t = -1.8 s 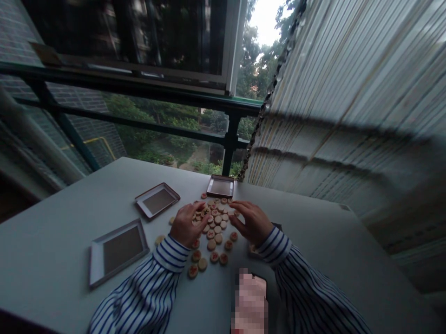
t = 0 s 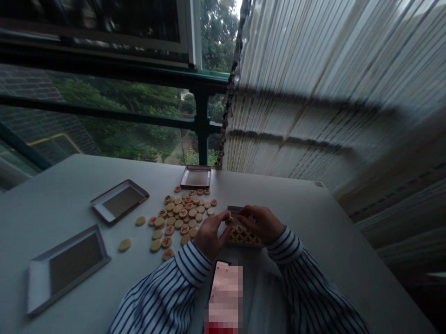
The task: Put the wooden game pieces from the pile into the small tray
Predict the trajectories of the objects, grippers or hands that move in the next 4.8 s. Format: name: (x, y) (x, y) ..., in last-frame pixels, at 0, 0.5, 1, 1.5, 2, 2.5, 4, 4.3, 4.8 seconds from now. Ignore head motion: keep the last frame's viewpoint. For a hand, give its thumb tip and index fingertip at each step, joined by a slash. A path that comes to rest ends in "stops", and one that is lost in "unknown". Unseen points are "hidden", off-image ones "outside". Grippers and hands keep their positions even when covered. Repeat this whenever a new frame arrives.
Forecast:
round wooden game piece: (230, 219) (230, 222) (230, 222) (228, 219) (228, 221) (227, 225) (242, 216) (249, 215) (256, 219)
left hand: (228, 226)/(229, 215) (229, 229)/(229, 216) (230, 228)/(227, 220) (227, 224)/(227, 219) (226, 223)/(227, 219) (227, 224)/(226, 223) (227, 230)/(228, 222) (228, 235)/(230, 223) (228, 236)/(231, 225)
right hand: (239, 217)/(238, 218) (232, 222)/(232, 220) (233, 220)/(231, 217) (232, 222)/(230, 219) (231, 222)/(230, 220) (230, 228)/(228, 223) (245, 223)/(241, 216) (252, 220)/(249, 215) (255, 222)/(254, 219)

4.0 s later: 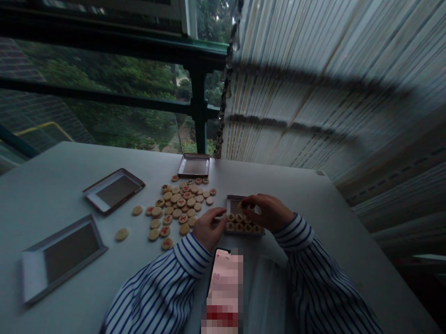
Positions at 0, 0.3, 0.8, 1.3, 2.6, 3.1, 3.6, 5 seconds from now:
round wooden game piece: (242, 205) (249, 205) (256, 208) (256, 209) (257, 209) (257, 209) (257, 207) (253, 211)
left hand: (227, 219)/(228, 211) (228, 224)/(230, 213) (228, 225)/(231, 214) (228, 226)/(232, 215) (229, 226)/(232, 215) (229, 226)/(231, 215) (229, 225)/(231, 216) (150, 198)/(150, 191)
right hand: (245, 212)/(241, 206) (253, 209)/(249, 205) (256, 211)/(254, 208) (255, 213)/(254, 211) (258, 212)/(254, 212) (258, 212)/(253, 209) (257, 209)/(253, 205) (254, 197)/(248, 191)

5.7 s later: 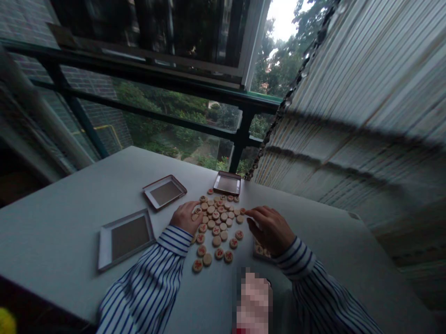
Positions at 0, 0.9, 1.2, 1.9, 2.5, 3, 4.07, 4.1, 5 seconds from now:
round wooden game piece: hidden hidden (198, 205) (200, 202) (216, 211) (238, 222) (262, 233) stops
left hand: (201, 212)/(201, 203) (200, 214)/(200, 206) (200, 208)/(198, 202) (200, 205)/(195, 197) (215, 214)/(210, 203) (239, 225)/(236, 214) (260, 239)/(261, 229) (260, 239)/(261, 229) (259, 240)/(258, 234)
right hand: (250, 220)/(244, 215) (223, 227)/(218, 218) (224, 227)/(219, 220) (225, 225)/(221, 218) (247, 220)/(242, 211) (263, 226)/(258, 217) (268, 233)/(265, 233) (268, 234)/(264, 233) (266, 237)/(260, 236)

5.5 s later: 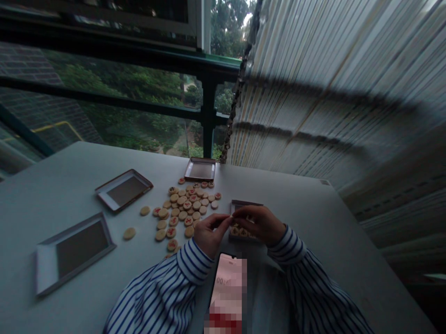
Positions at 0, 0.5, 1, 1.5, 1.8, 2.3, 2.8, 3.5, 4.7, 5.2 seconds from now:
round wooden game piece: (232, 219) (232, 218) (233, 216) (248, 206) (252, 208) (252, 214) stops
left hand: (231, 220)/(231, 218) (231, 218)/(229, 216) (232, 219)/(231, 214) (235, 231)/(237, 220) (237, 233)/(237, 222) stops
right hand: (237, 220)/(233, 219) (237, 221)/(233, 217) (234, 224)/(231, 215) (253, 212)/(248, 206) (255, 212)/(252, 209) (252, 217)/(249, 214) (252, 218)/(249, 215) (252, 218)/(249, 216) (257, 217)/(254, 216) (258, 217)/(255, 217)

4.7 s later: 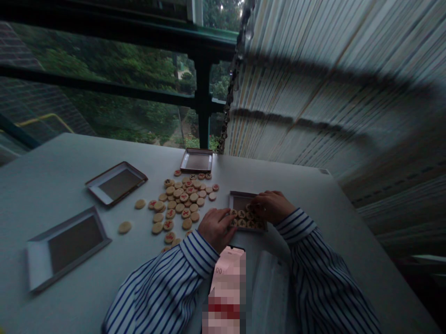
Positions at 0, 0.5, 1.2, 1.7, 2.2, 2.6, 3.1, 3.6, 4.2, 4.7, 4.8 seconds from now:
round wooden game piece: (140, 203) (140, 203) (140, 203) (140, 203) hidden hidden hidden (156, 200) (150, 194) (147, 196) (146, 196)
left hand: (234, 226)/(235, 216) (235, 226)/(236, 216) (235, 223)/(236, 213) (225, 219)/(227, 211) (163, 198)/(165, 193) (156, 203)/(158, 197) (162, 206)/(163, 200) (157, 203)/(157, 197) (146, 196)/(150, 192) (139, 197)/(144, 189) (139, 197)/(144, 190)
right hand: (256, 208)/(253, 206) (257, 208)/(254, 208) (260, 197)/(256, 196) (255, 195)/(250, 193) (237, 200)/(230, 196) (204, 203)/(197, 199) (182, 211)/(177, 205) (183, 212)/(178, 207) (181, 215)/(176, 209) stops

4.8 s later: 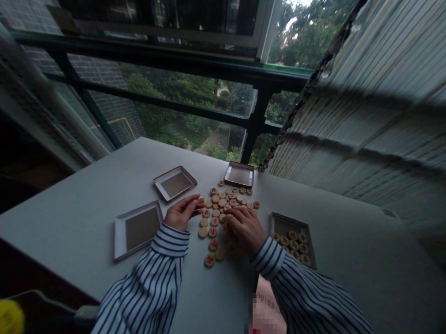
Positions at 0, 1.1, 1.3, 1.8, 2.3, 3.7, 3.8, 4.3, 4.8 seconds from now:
round wooden game piece: (201, 201) (190, 206) (190, 206) (190, 206) hidden hidden hidden hidden hidden
left hand: (198, 201)/(199, 196) (192, 219)/(192, 212) (193, 219)/(193, 211) (194, 221)/(193, 211) (207, 199)/(207, 191) stops
right hand: (227, 227)/(223, 220) (228, 226)/(224, 221) (228, 226)/(223, 221) (231, 223)/(226, 218) (222, 205)/(222, 202) (211, 194)/(212, 196) stops

